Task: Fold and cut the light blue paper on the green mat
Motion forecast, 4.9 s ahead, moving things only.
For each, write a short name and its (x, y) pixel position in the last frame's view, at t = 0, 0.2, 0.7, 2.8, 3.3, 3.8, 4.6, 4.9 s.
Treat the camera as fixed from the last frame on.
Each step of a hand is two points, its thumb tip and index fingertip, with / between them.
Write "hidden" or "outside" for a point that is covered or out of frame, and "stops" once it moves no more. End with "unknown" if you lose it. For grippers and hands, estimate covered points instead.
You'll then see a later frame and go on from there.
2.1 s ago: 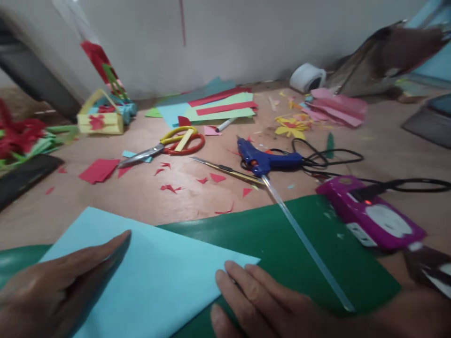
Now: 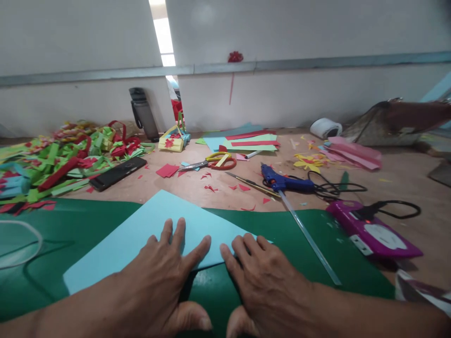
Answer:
light blue paper sheet: (159, 239) (153, 237) (154, 234) (180, 227) (181, 227) (190, 226) (198, 233) (197, 237)
left hand: (217, 319)/(206, 241) (214, 325)/(204, 242) (223, 329)/(217, 247) (229, 281)/(237, 250) (203, 290)/(220, 263) unknown
right hand: outside/(226, 252) (213, 295)/(214, 254) (245, 310)/(255, 254) (282, 256)/(274, 259) (293, 257)/(280, 250) (280, 236)/(275, 246) (244, 229)/(228, 218) (248, 227)/(232, 215)

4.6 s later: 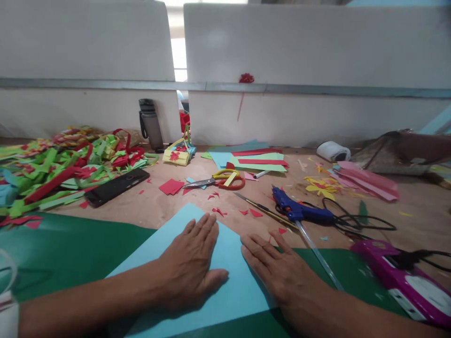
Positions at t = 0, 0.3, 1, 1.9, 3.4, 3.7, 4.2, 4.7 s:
light blue paper sheet: (204, 272) (203, 276) (200, 268) (198, 224) (211, 215) (211, 206) (204, 207) (206, 203)
green mat: (218, 329) (218, 329) (218, 329) (218, 329) (244, 319) (234, 320) (233, 327) (232, 322)
left hand: (229, 276)/(220, 229) (199, 250)/(189, 218) (184, 292)/(194, 245) (195, 255)/(195, 259) (236, 255)/(247, 250) (233, 238)/(230, 239) (242, 225)/(235, 229) (243, 226)/(238, 227)
right hand: (260, 272)/(240, 253) (264, 267)/(243, 248) (265, 264)/(246, 247) (275, 218)/(268, 220) (254, 237)/(261, 246) (253, 236)/(257, 245) (250, 230)/(255, 237) (242, 227)/(246, 221)

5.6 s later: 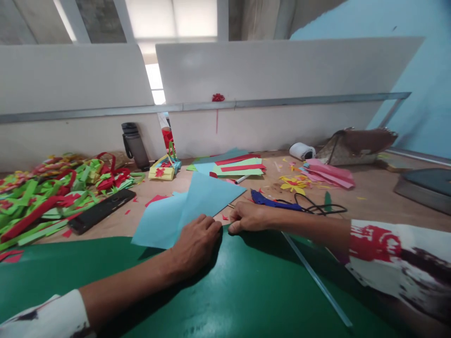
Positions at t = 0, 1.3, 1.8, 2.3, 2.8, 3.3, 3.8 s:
light blue paper sheet: (187, 208) (188, 198) (187, 193) (188, 199) (188, 208) (199, 211) (194, 213)
green mat: (208, 296) (209, 284) (209, 279) (211, 285) (210, 293) (238, 299) (240, 298)
left hand: (218, 231)/(219, 232) (227, 214)/(224, 206) (224, 213)/(222, 204) unknown
right hand: (232, 232)/(242, 233) (229, 213)/(231, 209) (225, 211)/(227, 207) (228, 208)/(229, 203) (233, 205)/(236, 204) (259, 302)/(245, 255) outside/(289, 309)

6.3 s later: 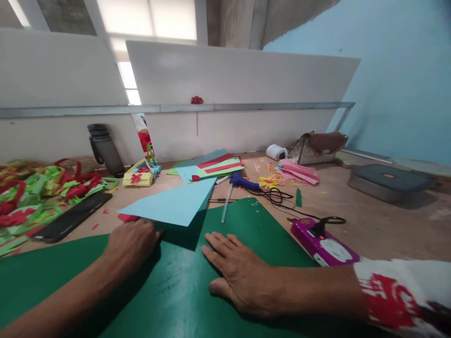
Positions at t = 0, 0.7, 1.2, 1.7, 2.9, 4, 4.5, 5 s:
light blue paper sheet: (176, 203) (175, 202) (174, 202) (159, 177) (159, 278) (162, 280) (169, 277) (177, 271)
green mat: (180, 286) (183, 273) stops
left hand: (159, 230)/(149, 241) (191, 219)/(191, 212) (190, 223)/(195, 219) (197, 232)/(204, 223) outside/(226, 284) outside/(217, 306) unknown
right hand: (207, 288)/(201, 249) (203, 192)/(204, 186) unknown

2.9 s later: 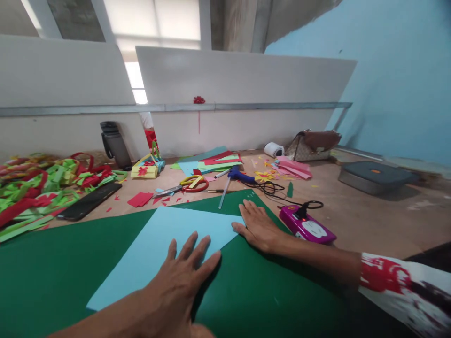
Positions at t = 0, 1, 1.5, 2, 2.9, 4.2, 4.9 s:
light blue paper sheet: (166, 246) (168, 249) (173, 248) (180, 242) (172, 253) (179, 208) (180, 257)
left hand: (218, 335)/(220, 252) (198, 295)/(213, 271) unknown
right hand: (231, 222)/(240, 205) (218, 261)/(213, 231) (237, 249)/(242, 219) (240, 237)/(251, 214) (222, 250)/(211, 250) (235, 194)/(223, 174) (219, 250)/(205, 250)

